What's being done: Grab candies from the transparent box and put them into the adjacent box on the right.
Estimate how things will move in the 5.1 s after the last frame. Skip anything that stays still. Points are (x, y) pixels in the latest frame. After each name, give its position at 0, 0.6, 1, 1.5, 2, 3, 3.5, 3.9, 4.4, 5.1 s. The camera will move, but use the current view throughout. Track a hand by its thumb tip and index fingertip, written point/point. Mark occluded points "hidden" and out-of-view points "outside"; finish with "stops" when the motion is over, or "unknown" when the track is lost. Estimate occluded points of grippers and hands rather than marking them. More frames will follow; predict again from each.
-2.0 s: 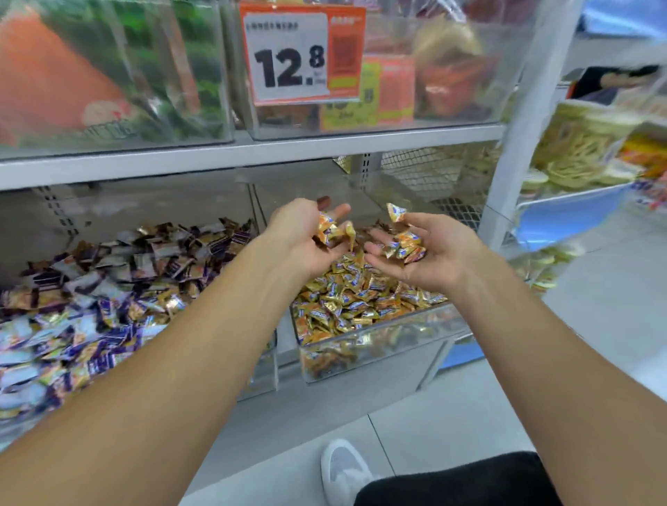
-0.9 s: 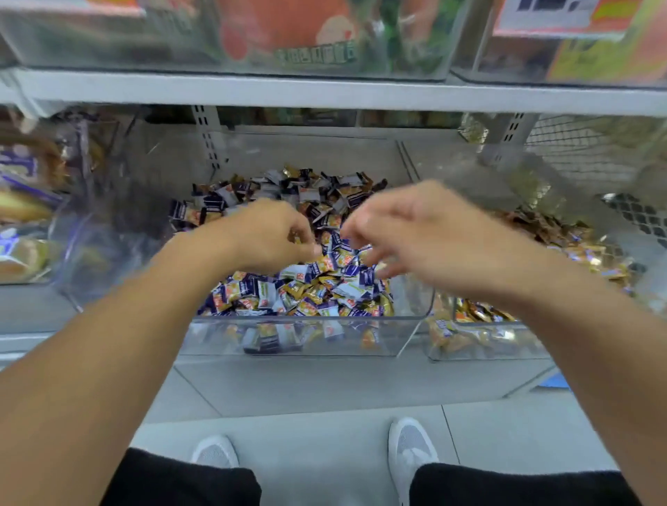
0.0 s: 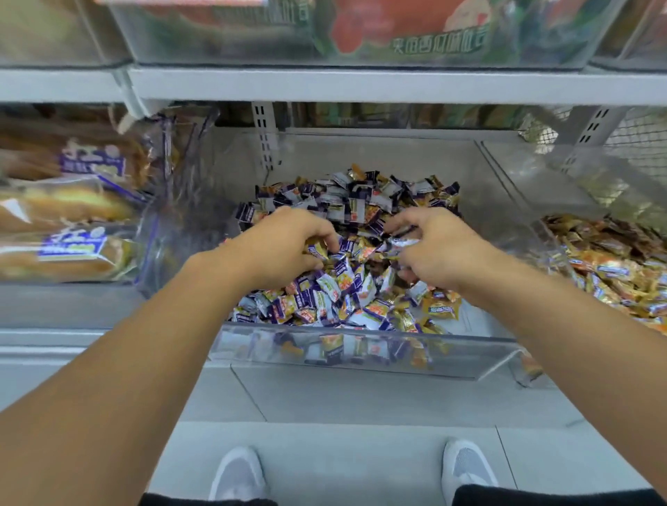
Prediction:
handful of gold-wrapped candies: hidden hidden hidden (332, 248) (320, 210) (298, 225) (323, 267) (325, 239) (298, 219) (313, 232)
handful of gold-wrapped candies: hidden hidden hidden hidden (408, 240) (406, 234) (386, 262) (407, 230) hidden hidden
left hand: (325, 262)/(337, 254) (336, 268)/(344, 251) (343, 292)/(342, 266) (348, 251)/(340, 264) (328, 202)/(324, 214) (316, 201)/(327, 209) (338, 290)/(335, 284) (326, 230)/(333, 241) (317, 198)/(333, 198) (357, 307)/(349, 294)
right hand: (405, 261)/(383, 236) (378, 312)/(360, 270) (441, 263)/(395, 248) (409, 313)/(418, 291) (399, 226)/(399, 223) (378, 200)/(382, 219) (393, 261)/(393, 251) (393, 216)/(374, 213) (354, 282)/(350, 282) (371, 321)/(397, 299)

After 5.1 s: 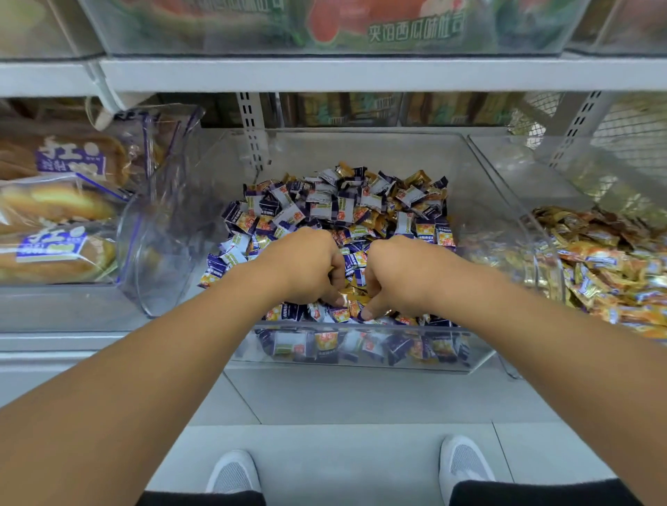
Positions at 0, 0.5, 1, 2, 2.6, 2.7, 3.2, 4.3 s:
handful of gold-wrapped candies: (300, 227) (311, 236) (306, 251) (358, 278) (346, 220) (387, 200) (562, 174) hidden
handful of gold-wrapped candies: hidden (391, 266) (398, 254) hidden (456, 199) (503, 191) outside hidden
left hand: (347, 303)/(339, 290) (326, 227)/(328, 234) (339, 212)/(333, 227) (372, 310)/(340, 292) (365, 204)/(358, 211) (398, 182)/(390, 193) (561, 153)/(570, 167) (538, 186)/(530, 204)
right hand: (362, 316)/(387, 293) (379, 256)/(388, 261) (352, 234)/(355, 232) (392, 293)/(393, 280) (411, 209)/(425, 228) (465, 175)/(475, 196) (661, 228)/(640, 229) (655, 227)/(665, 230)

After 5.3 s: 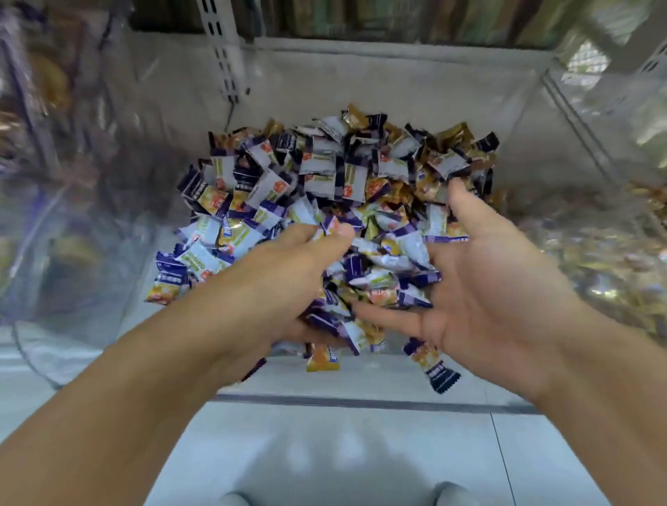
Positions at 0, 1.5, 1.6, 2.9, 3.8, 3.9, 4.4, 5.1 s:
handful of gold-wrapped candies: hidden hidden hidden hidden (311, 293) (314, 295) (338, 225) (363, 318)
handful of gold-wrapped candies: hidden (380, 347) (366, 348) (386, 354) (384, 345) (392, 312) (432, 253) (427, 342)
left hand: (351, 226)/(336, 234) (352, 373)/(350, 323) (339, 366)/(349, 323) (289, 339)/(289, 313) (311, 297)/(312, 297) (309, 295)/(324, 288) (393, 229)/(361, 254) (378, 340)/(378, 312)
right hand: (447, 185)/(376, 215) (370, 379)/(375, 343) (375, 385)/(382, 358) (387, 365)/(372, 350) (402, 349)/(401, 343) (401, 324)/(413, 323) (373, 272)/(378, 271) (438, 338)/(411, 310)

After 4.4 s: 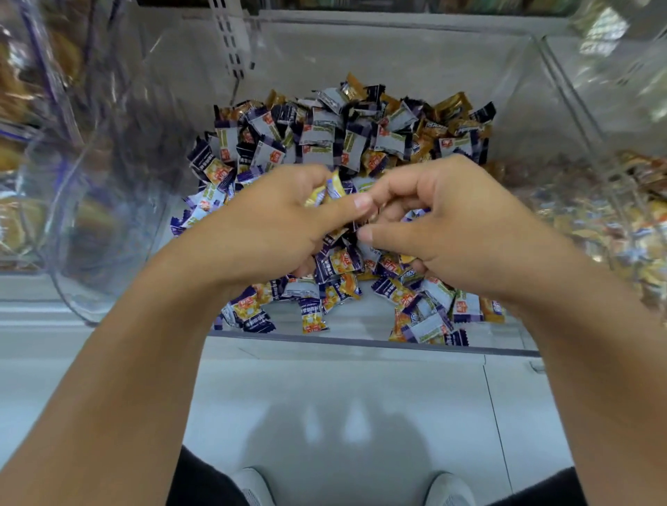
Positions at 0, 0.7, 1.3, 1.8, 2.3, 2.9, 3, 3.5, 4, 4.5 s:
handful of gold-wrapped candies: (327, 191) (353, 280) (321, 271) (328, 269) (336, 275) (325, 211) (326, 205) (252, 168) (285, 233) (306, 276)
handful of gold-wrapped candies: (413, 216) (413, 303) (403, 227) (403, 253) (407, 261) (400, 243) (399, 240) (393, 225) (434, 249) (411, 255)
left hand: (377, 193)/(350, 220) (366, 300)/(367, 275) (355, 312)/(341, 288) (356, 295)/(340, 292) (376, 304)/(332, 296) (324, 207)/(312, 234) (319, 193)/(313, 227) (268, 146)/(268, 139) (367, 272)/(377, 231) (323, 306)/(332, 295)
right hand: (358, 234)/(363, 233) (423, 300)/(399, 274) (373, 210)/(398, 238) (364, 263)/(347, 253) (387, 276)/(390, 290) (412, 262)/(410, 245) (401, 249)/(411, 257) (382, 225)/(351, 218) (392, 285)/(391, 249) (394, 265)/(427, 268)

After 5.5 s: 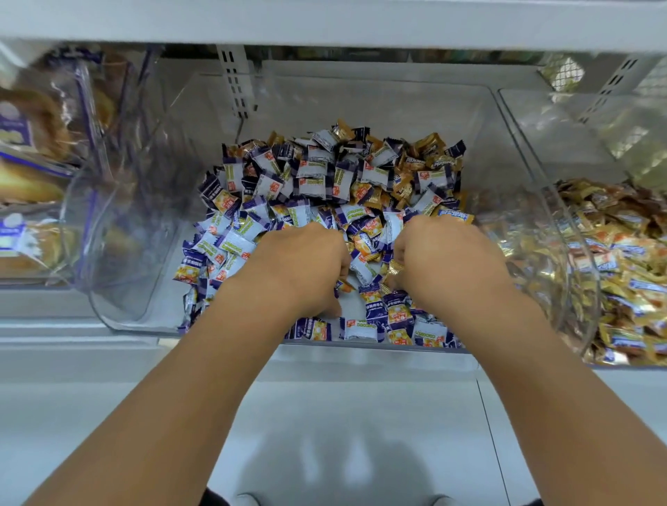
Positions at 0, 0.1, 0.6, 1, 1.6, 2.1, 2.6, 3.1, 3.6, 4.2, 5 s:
handful of gold-wrapped candies: hidden hidden (291, 231) (277, 216) (364, 214) outside hidden hidden hidden hidden hidden
handful of gold-wrapped candies: (394, 269) (388, 270) (398, 237) (358, 268) (474, 210) outside outside hidden hidden hidden hidden
left hand: (343, 303)/(343, 272) (342, 307)/(338, 274) (306, 211)/(299, 230) (283, 187)/(305, 221) (363, 182)/(372, 202) outside outside (315, 319)/(301, 291) (335, 275)/(314, 243) (314, 244)/(320, 240) (325, 295)/(327, 265)
right hand: (403, 266)/(412, 258) (393, 263)/(400, 260) (372, 220)/(373, 227) (337, 287)/(343, 281) (428, 202)/(437, 221) outside outside (368, 265)/(347, 254) (330, 239)/(334, 241) (377, 263)/(359, 260) (410, 277)/(396, 272)

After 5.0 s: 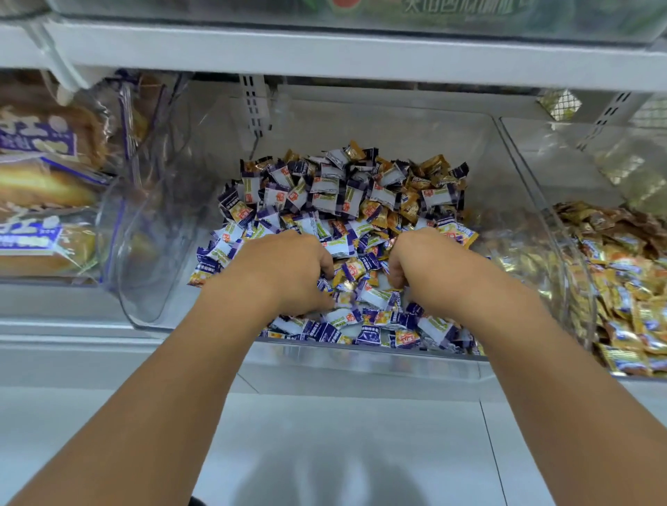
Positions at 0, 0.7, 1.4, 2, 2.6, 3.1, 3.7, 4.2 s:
left hand: (335, 303)/(337, 275) (310, 308)/(314, 280) (334, 265)/(332, 270) (320, 238)/(323, 241) (301, 202)/(306, 227) (282, 240)/(262, 234) (324, 242)/(319, 252) (328, 324)/(325, 322)
right hand: (416, 289)/(403, 284) (396, 302)/(399, 280) (391, 244)/(367, 258) (384, 317)/(381, 286) (353, 263)/(365, 268) (369, 298)/(390, 284) (367, 299)/(360, 288) (397, 292)/(397, 293)

